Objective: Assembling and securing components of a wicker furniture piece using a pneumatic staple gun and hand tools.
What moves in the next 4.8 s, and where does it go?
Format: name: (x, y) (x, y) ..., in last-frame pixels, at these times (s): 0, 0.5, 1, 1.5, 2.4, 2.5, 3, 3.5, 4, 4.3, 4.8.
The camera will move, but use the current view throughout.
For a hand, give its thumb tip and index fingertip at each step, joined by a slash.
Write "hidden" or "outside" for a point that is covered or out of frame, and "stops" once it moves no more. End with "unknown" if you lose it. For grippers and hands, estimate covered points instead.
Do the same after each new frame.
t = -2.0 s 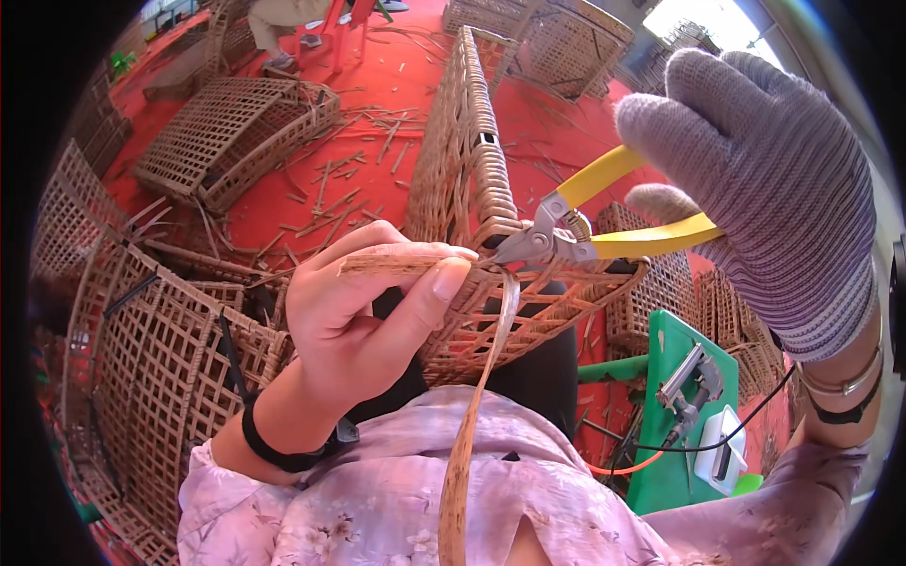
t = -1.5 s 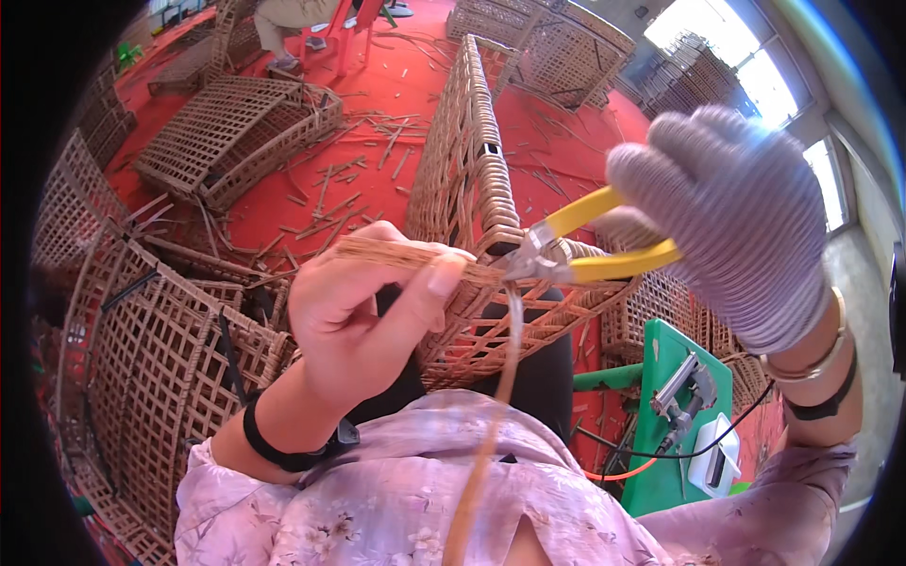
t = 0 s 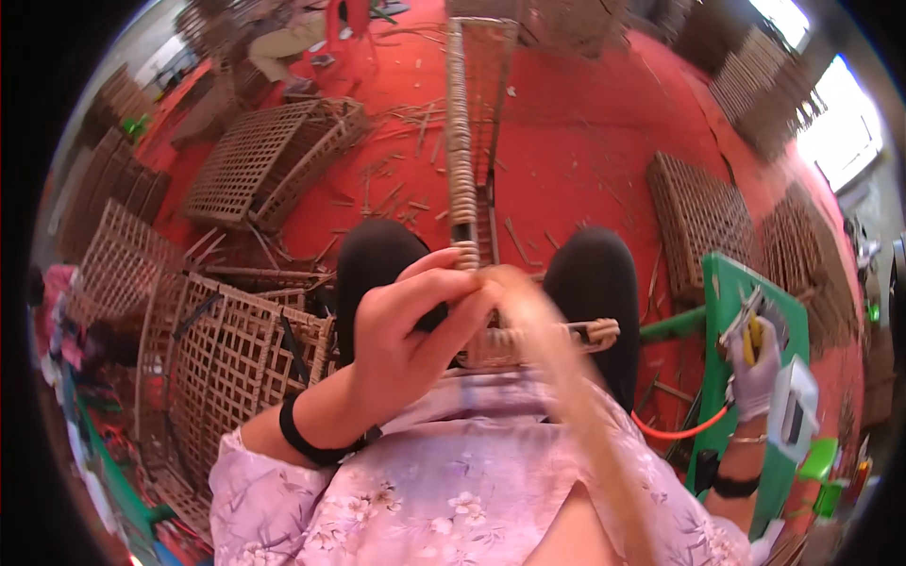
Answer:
yellow-handled snips: (750, 337) (597, 238) (574, 191) (592, 245) (596, 248) (596, 248) (782, 166) (759, 424) (732, 440) (732, 440) hidden
long wicker strip: (545, 340) (508, 113) (493, 131) (510, 148) (545, 173) (545, 181) (527, 206) (368, 306) (409, 346) (375, 384) (424, 409)
metal weaving awl: hidden hidden hidden hidden hidden hidden hidden (811, 407) (795, 393) (786, 384) (670, 386)
left hand: (483, 301)/(486, 288) (492, 160)/(527, 206) (489, 167)/(529, 212) (495, 194)/(534, 219) (519, 203)/(551, 228) (522, 204)/(554, 230) (481, 200)/(524, 232) (342, 201)/(360, 168) (342, 287)/(320, 185) (355, 352)/(342, 318) (433, 406)/(436, 390)
right hand: (734, 332)/(749, 319) (592, 322)/(579, 277) (558, 261)/(548, 281) (573, 312)/(563, 304) (565, 321)/(558, 275) (565, 321)/(558, 276) (743, 206)/(706, 225) (738, 428)/(755, 441) (759, 402)/(761, 393) (812, 378)/(815, 376) unknown

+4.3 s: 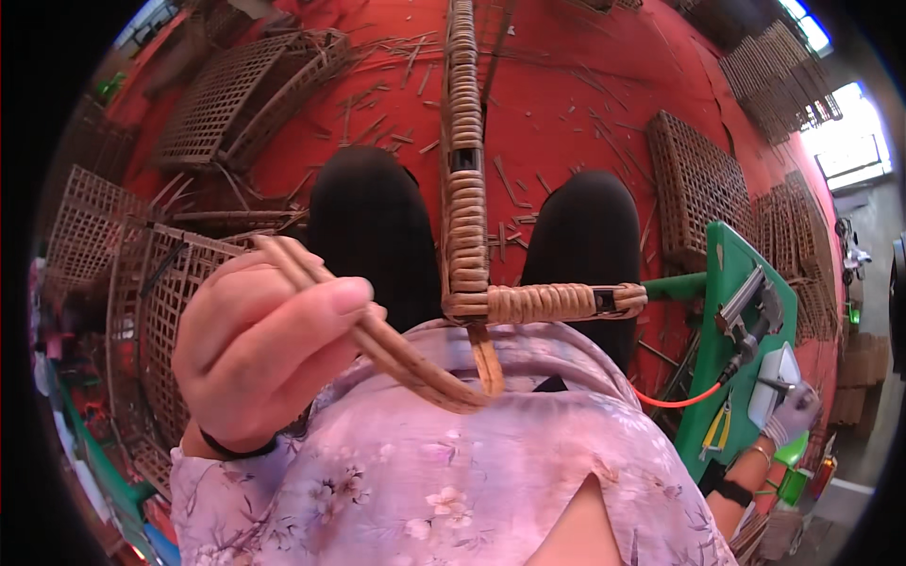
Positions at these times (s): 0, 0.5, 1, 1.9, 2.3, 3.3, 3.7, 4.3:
long wicker strip: (396, 361) (475, 387) (480, 377) (484, 382) (480, 353) (495, 333) (513, 334) (500, 327)
metal weaving awl: (776, 385) (729, 385) (636, 343) (568, 376) (547, 350) (555, 319) (562, 313) (674, 325)
left hand: (359, 306)/(350, 264) (447, 374)/(459, 360) (455, 376)/(470, 354) (459, 387)/(482, 367) (462, 356)/(471, 334) (487, 321)/(491, 294) (495, 317)/(505, 292) (476, 309)/(487, 290)

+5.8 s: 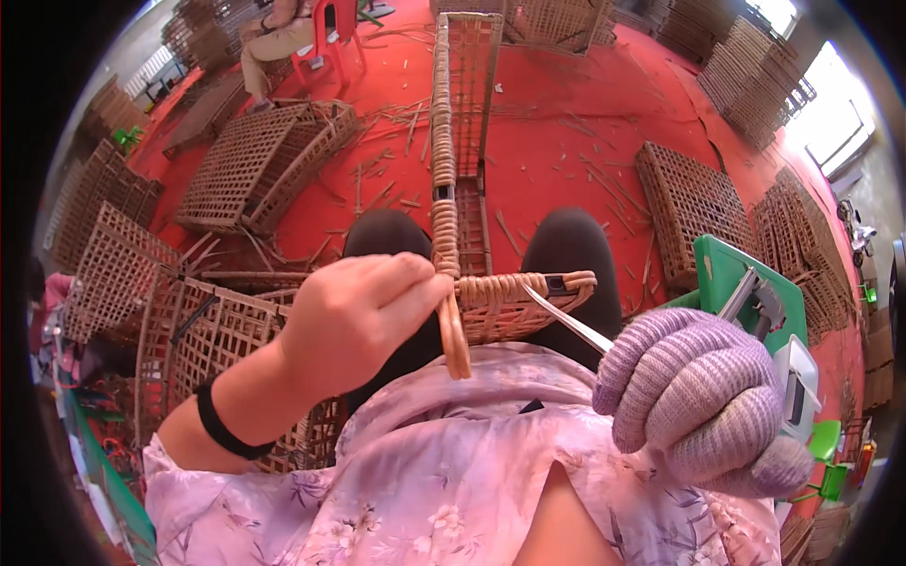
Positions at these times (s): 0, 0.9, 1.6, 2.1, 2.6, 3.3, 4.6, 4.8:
long wicker strip: (453, 328) (440, 313) (440, 236) (432, 198) (438, 209) (453, 215) (451, 216) (444, 214)
metal weaving awl: (578, 328) (634, 299) (659, 270) (641, 276) (629, 287) hidden hidden hidden
left hand: (425, 312)/(440, 286) (425, 266)/(432, 239) (426, 163)/(420, 158) (445, 181)/(426, 195) (425, 200)/(417, 241) (476, 250)/(462, 282) stops
right hand: (742, 526)/(680, 467) (823, 396)/(721, 414) (778, 322)/(698, 343) (595, 284)/(618, 249) (569, 318)/(591, 243) (517, 317)/(502, 255) (503, 306)/(484, 267) (508, 308)/(491, 276)

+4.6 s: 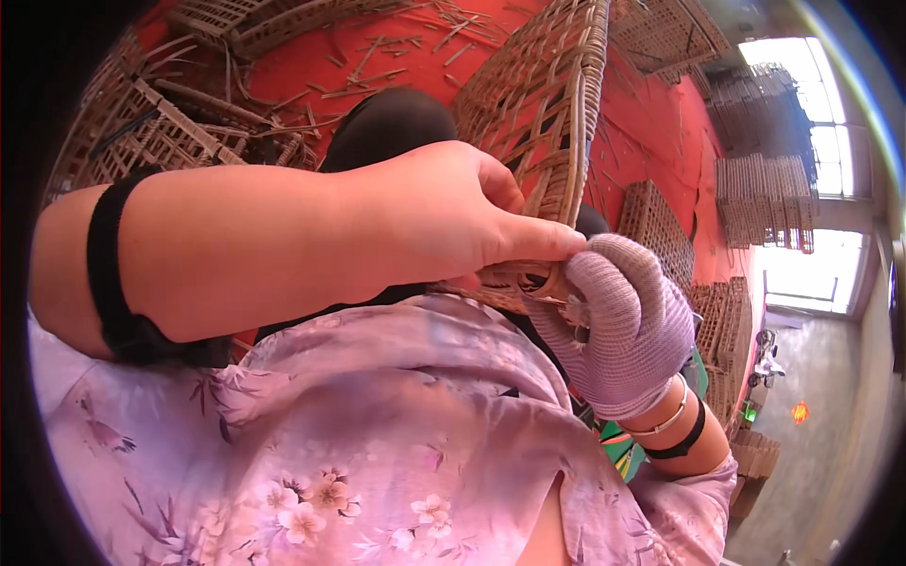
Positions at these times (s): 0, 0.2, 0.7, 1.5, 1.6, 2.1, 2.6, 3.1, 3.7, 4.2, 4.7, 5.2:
woven wicker furniture frame: (542, 149) (543, 141) (553, 151) (574, 128) (576, 126) (582, 133) (599, 162) (558, 172) (598, 139) (594, 145) (553, 113) (590, 156)
long wicker strip: (572, 184) (572, 177) (554, 182) (542, 156) (543, 154) (566, 149) (525, 136) (633, 138) stops
metal weaving awl: hidden hidden hidden (693, 322) (694, 325) (693, 329) hidden hidden hidden (687, 292) (690, 396) (683, 454)
left hand: (569, 249)/(510, 252) (572, 245)/(523, 252) (548, 237)/(506, 220) (579, 171)/(536, 171) (588, 181)/(540, 179) (588, 183)/(527, 170) (546, 162)/(516, 162) (497, 289)/(519, 226) (550, 225)/(559, 146) (529, 218)/(556, 162) (496, 170)/(515, 119) (528, 234)/(566, 187)
right hand: (541, 299)/(577, 263) (547, 305)/(579, 278) (553, 312)/(587, 267) (533, 316)/(575, 268) (534, 314)/(577, 267) (531, 305)/(583, 277) (577, 315)/(633, 286) (568, 330)/(620, 281) (626, 271)/(659, 248) (627, 251)/(655, 228) (687, 368)/(692, 380) (670, 431)/(663, 441)

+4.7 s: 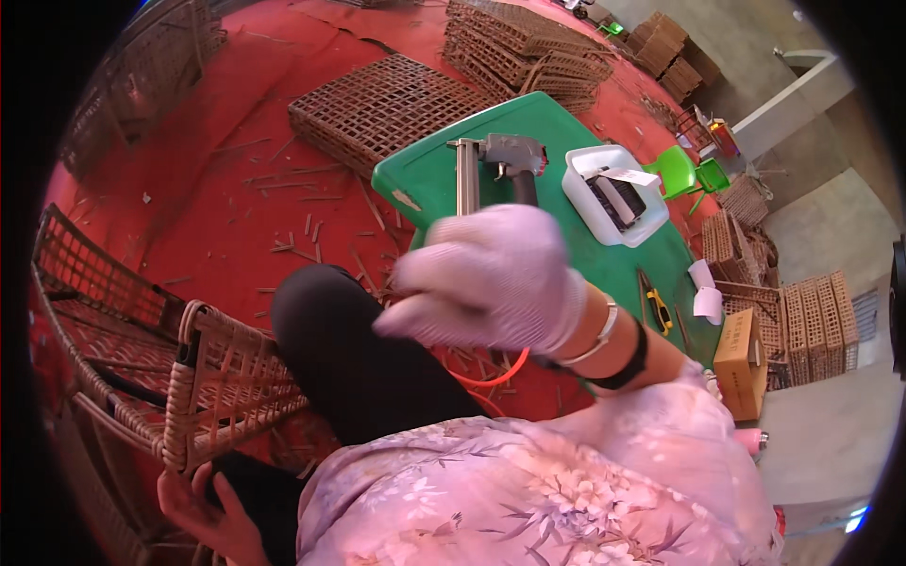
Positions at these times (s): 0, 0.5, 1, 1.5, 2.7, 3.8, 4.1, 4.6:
woven wicker furniture frame: (149, 354) (158, 387) (143, 402) (135, 404) (158, 366) (150, 368) stops
metal weaving awl: (533, 189) (617, 181) hidden hidden hidden hidden hidden hidden
gray pneumatic staple gun: (498, 173) (498, 173) (502, 186) (477, 216) hidden hidden hidden hidden
left hand: (201, 475)/(159, 467) (241, 477)/(191, 460) (251, 483)/(206, 470) (238, 473)/(190, 456) (249, 418)/(221, 397) (248, 413)/(219, 395) (249, 413)/(221, 393) (248, 416)/(222, 402)
right hand: (392, 330)/(435, 288) (572, 196)/(584, 198) (516, 159)/(517, 170) (496, 156)/(509, 156) (157, 503)/(131, 424) (224, 511)/(213, 463) (181, 514)/(160, 458) (205, 507)/(185, 457)

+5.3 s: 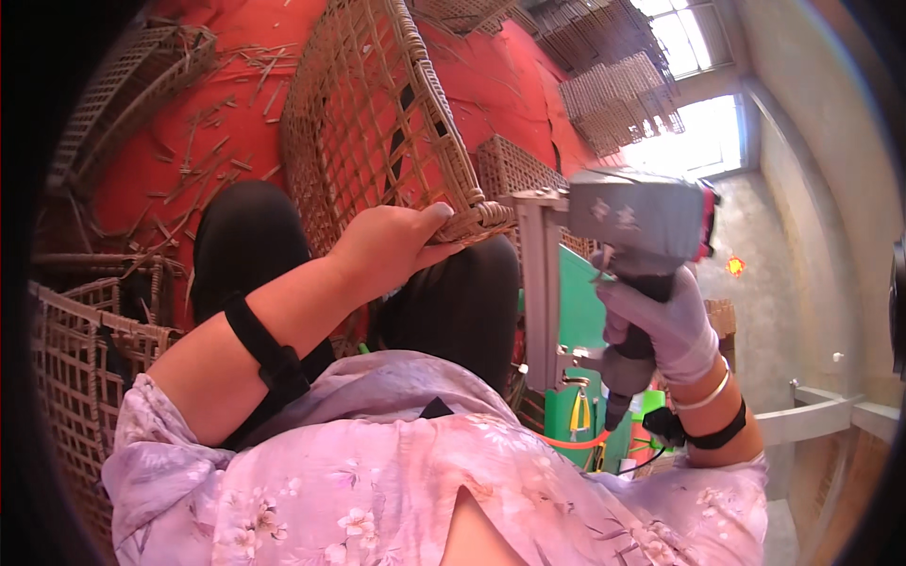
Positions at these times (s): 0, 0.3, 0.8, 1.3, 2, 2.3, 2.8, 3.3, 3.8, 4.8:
woven wicker furniture frame: (379, 134) (388, 129) (435, 155) (465, 138) stops
gray pneumatic staple gun: (612, 269) (664, 320) (600, 353) (631, 332) (641, 318) (624, 326) (625, 371) (572, 329) (598, 316) (586, 308)
left hand: (451, 252)/(435, 224) (440, 254)/(426, 222) (433, 197)/(443, 176) (493, 167)/(502, 155) (588, 384)/(622, 357) (574, 372)/(591, 354) (546, 364)/(582, 365) (566, 325)/(591, 279) (600, 230)/(623, 262) (541, 307)/(519, 250)
right hand: (605, 288)/(602, 272) (661, 342)/(661, 314) (606, 357)/(602, 345) (634, 346)/(628, 324) (648, 320)/(653, 306) (628, 333)/(626, 327) (635, 362)/(635, 343) (605, 325)/(607, 313) (626, 324)/(629, 313) (602, 312)/(601, 317)

